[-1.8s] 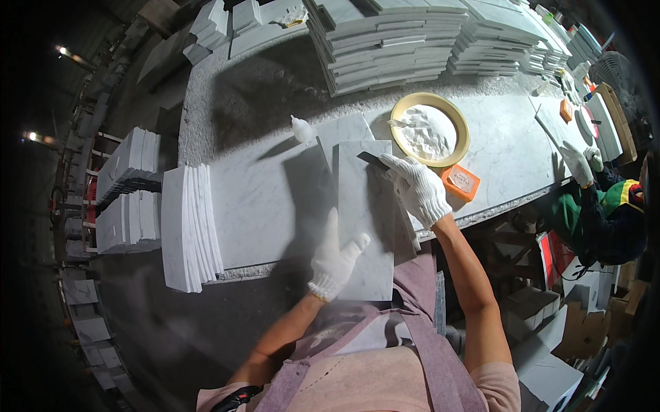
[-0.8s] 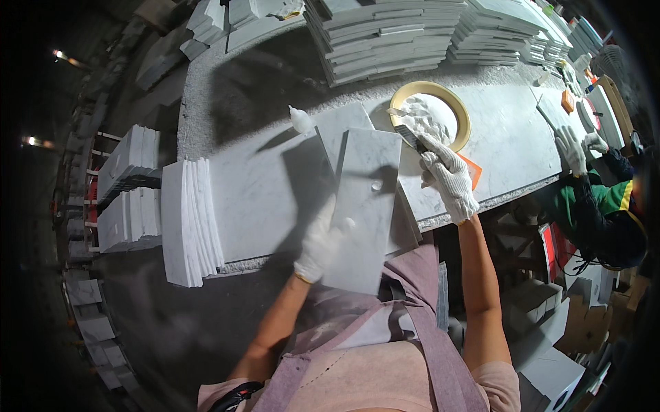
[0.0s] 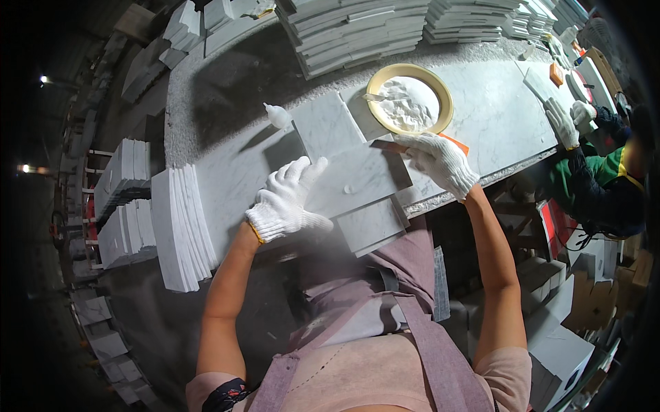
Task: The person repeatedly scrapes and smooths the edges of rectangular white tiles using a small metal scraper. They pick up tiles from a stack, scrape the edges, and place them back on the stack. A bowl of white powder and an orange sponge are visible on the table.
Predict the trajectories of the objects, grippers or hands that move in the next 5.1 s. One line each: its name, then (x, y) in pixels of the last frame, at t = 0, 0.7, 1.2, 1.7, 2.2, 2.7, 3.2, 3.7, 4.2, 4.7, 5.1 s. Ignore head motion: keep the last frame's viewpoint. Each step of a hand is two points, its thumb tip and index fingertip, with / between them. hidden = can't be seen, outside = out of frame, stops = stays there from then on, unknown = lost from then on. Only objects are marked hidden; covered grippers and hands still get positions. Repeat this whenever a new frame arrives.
rectangular white marble tile: (338, 185) (339, 186) (338, 184) (340, 185) (339, 197) (350, 199) stops
small metal scraper blade: (388, 146) (385, 145) (384, 176) (382, 151) (448, 194) (439, 197) (442, 204) (442, 205) (436, 193) (393, 208) (403, 198)
left hand: (328, 229)/(318, 160) (330, 226)/(320, 160) (330, 222)/(323, 159) (330, 222)/(322, 160) (344, 217)/(314, 172) (363, 225)/(345, 197) (388, 215)/(378, 168) (371, 155)/(360, 124) (364, 224)/(359, 197) (400, 218)/(397, 202) (344, 194)/(346, 193)
right hand: (411, 153)/(399, 143) (406, 152)/(393, 138) (411, 183)/(393, 169) (411, 158)/(395, 151) (447, 210)/(443, 194) (448, 207)/(440, 207) (438, 226)/(440, 210) (443, 220)/(434, 218) (443, 205)/(436, 205) (400, 235)/(402, 202) (424, 216)/(418, 205)

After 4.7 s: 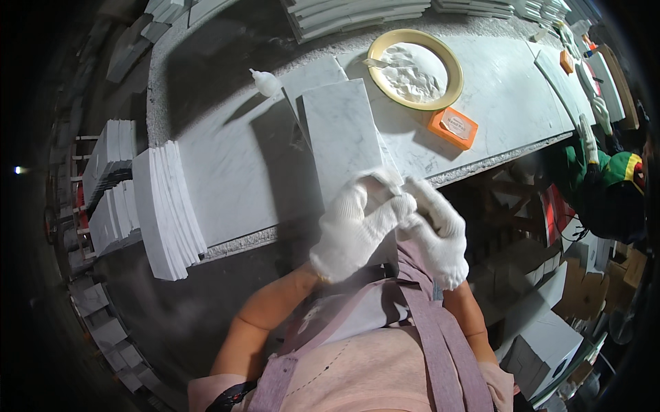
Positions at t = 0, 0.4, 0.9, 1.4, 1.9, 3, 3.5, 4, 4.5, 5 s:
small metal scraper blade: (398, 190) (408, 178) (420, 98) (405, 88) (399, 84) (407, 98) (462, 164) (432, 162) (355, 104) (342, 95)
left hand: (408, 203)/(402, 183) (341, 172)/(344, 170) (375, 188)/(372, 157) (377, 189)/(371, 159) (377, 189)/(372, 160) (379, 188)/(372, 160) (334, 194)/(326, 177) (306, 179)/(299, 162) (275, 98)/(248, 85) (275, 86)/(261, 88)
right hand: (404, 219)/(407, 182) (431, 199)/(424, 185) (434, 112)/(436, 102) (417, 92)/(417, 88) (416, 90)/(414, 87) (417, 113)/(408, 99) (457, 177)/(442, 167) (439, 175)/(433, 149) (369, 125)/(364, 100) (357, 114)/(349, 97)

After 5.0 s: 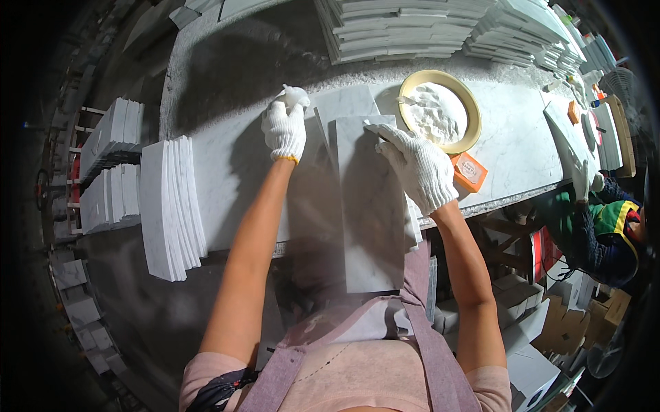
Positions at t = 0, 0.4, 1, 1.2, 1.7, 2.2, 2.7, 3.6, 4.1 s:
small metal scraper blade: (373, 128) (373, 122) (375, 124) (371, 126) (381, 137) (372, 138) (359, 174) (362, 159) (356, 181)
small translucent squeeze bottle: (295, 99) (287, 140) (296, 181) (297, 186) (305, 161) (309, 172) (317, 130) (315, 134) (334, 124)
left hand: (302, 102)/(287, 101) (296, 143)/(284, 133) (307, 179)/(292, 163) (310, 183)/(295, 171) (312, 163)/(299, 143) (316, 172)/(302, 151) (319, 134)/(315, 111) (315, 140)/(312, 114) (319, 126)/(329, 104)
right hand: (385, 148)/(379, 130) (381, 138)/(375, 118) (379, 145)/(376, 125) (378, 149)/(375, 128) (390, 165)/(385, 139) (385, 159)/(380, 152) (367, 202)/(365, 172) (369, 187)/(366, 158) (366, 212)/(365, 182)

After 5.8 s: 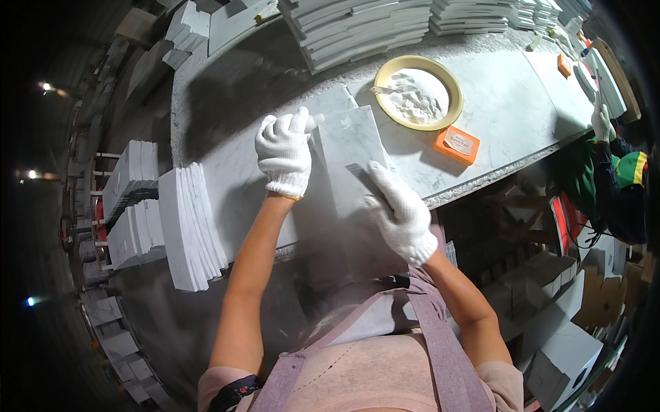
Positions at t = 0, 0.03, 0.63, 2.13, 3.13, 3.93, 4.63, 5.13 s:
small metal scraper blade: (360, 174) (368, 175) (422, 117) (408, 119) (375, 152) (378, 153) (370, 139) (392, 161)
small translucent squeeze bottle: (304, 124) (302, 125) (299, 178) (330, 198) (338, 197) (339, 196) (341, 196) (321, 186)
left hand: (303, 128)/(304, 112) (301, 129)/(300, 113) (309, 182)/(293, 167) (343, 207)/(326, 186) (350, 205)/(337, 185) (349, 203)/(337, 184) (349, 202)/(336, 182) (330, 192)/(316, 174)
right hand: (374, 201)/(370, 163) (383, 202)/(376, 165) (434, 129)/(428, 114) (418, 127)/(412, 113) (391, 175)/(386, 150) (391, 174)/(384, 152) (386, 166)/(378, 141) (406, 193)/(396, 165)

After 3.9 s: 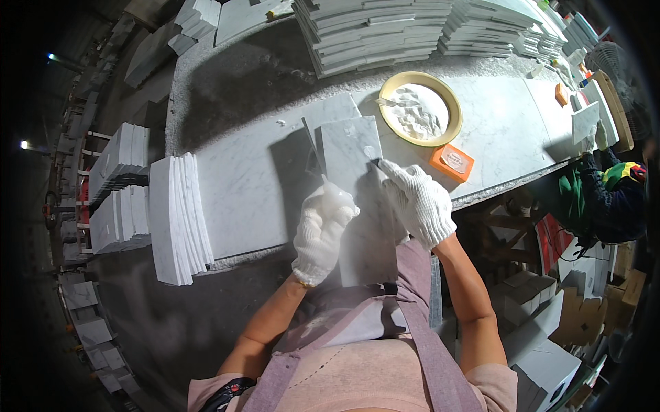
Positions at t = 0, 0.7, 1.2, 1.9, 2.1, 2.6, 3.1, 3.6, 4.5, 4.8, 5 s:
small metal scraper blade: (377, 163) (371, 148) (392, 172) (387, 161) (376, 153) (374, 160) (375, 162) (390, 175) (402, 163) (386, 154) (372, 150)
small translucent squeeze bottle: (336, 201) (338, 201) (319, 190) (323, 193) (324, 193) (326, 191) (325, 192) (324, 193) (333, 192) (337, 197) (339, 198)
left hand: (346, 209)/(335, 189) (346, 208)/(334, 187) (327, 196)/(315, 177) (333, 199)/(320, 181) (335, 199)/(320, 181) (334, 199)/(320, 181) (332, 199)/(319, 181) (335, 198)/(318, 179) (346, 200)/(330, 179) (346, 204)/(332, 183) (348, 205)/(335, 183)
right hand: (389, 184)/(384, 163) (384, 176)/(379, 151) (402, 204)/(396, 176) (395, 188)/(392, 160) (387, 179)/(384, 153) (391, 191)/(388, 172) (386, 194)/(382, 160) (393, 202)/(397, 174) (407, 188)/(408, 162) (399, 179)/(395, 153) (388, 172)/(381, 152)

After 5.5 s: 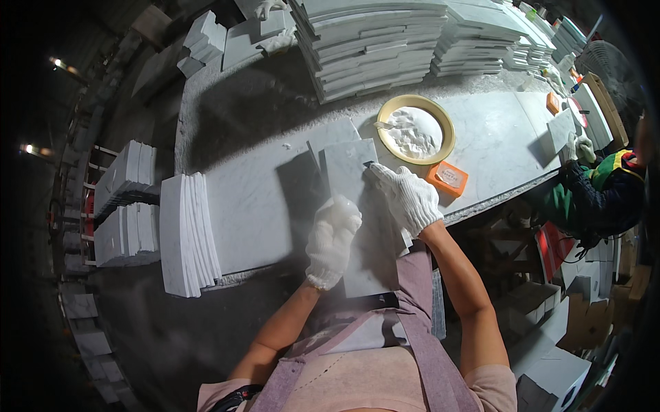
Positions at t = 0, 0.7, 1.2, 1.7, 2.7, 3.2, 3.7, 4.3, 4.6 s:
small metal scraper blade: (370, 166) (393, 198) (391, 209) (380, 213) (372, 176) (371, 173) (377, 205) (358, 226) (361, 225)
small translucent squeeze bottle: (344, 212) (335, 209) (338, 213) (334, 213) (342, 213) (344, 215) (329, 194) (332, 180) (335, 178)
left hand: (353, 220)/(340, 201) (345, 213)/(331, 198) (349, 214)/(335, 200) (344, 213)/(328, 202) (347, 217)/(338, 205) (351, 221)/(339, 203) (337, 203)/(323, 179) (324, 186)/(331, 166) (326, 184)/(333, 165)
right hand: (385, 183)/(377, 170) (397, 221)/(397, 200) (394, 230)/(396, 205) (390, 236)/(388, 213) (388, 200)/(385, 178) (382, 195)/(381, 179) (388, 231)/(383, 204) (365, 253)/(363, 223) (367, 252)/(367, 223)

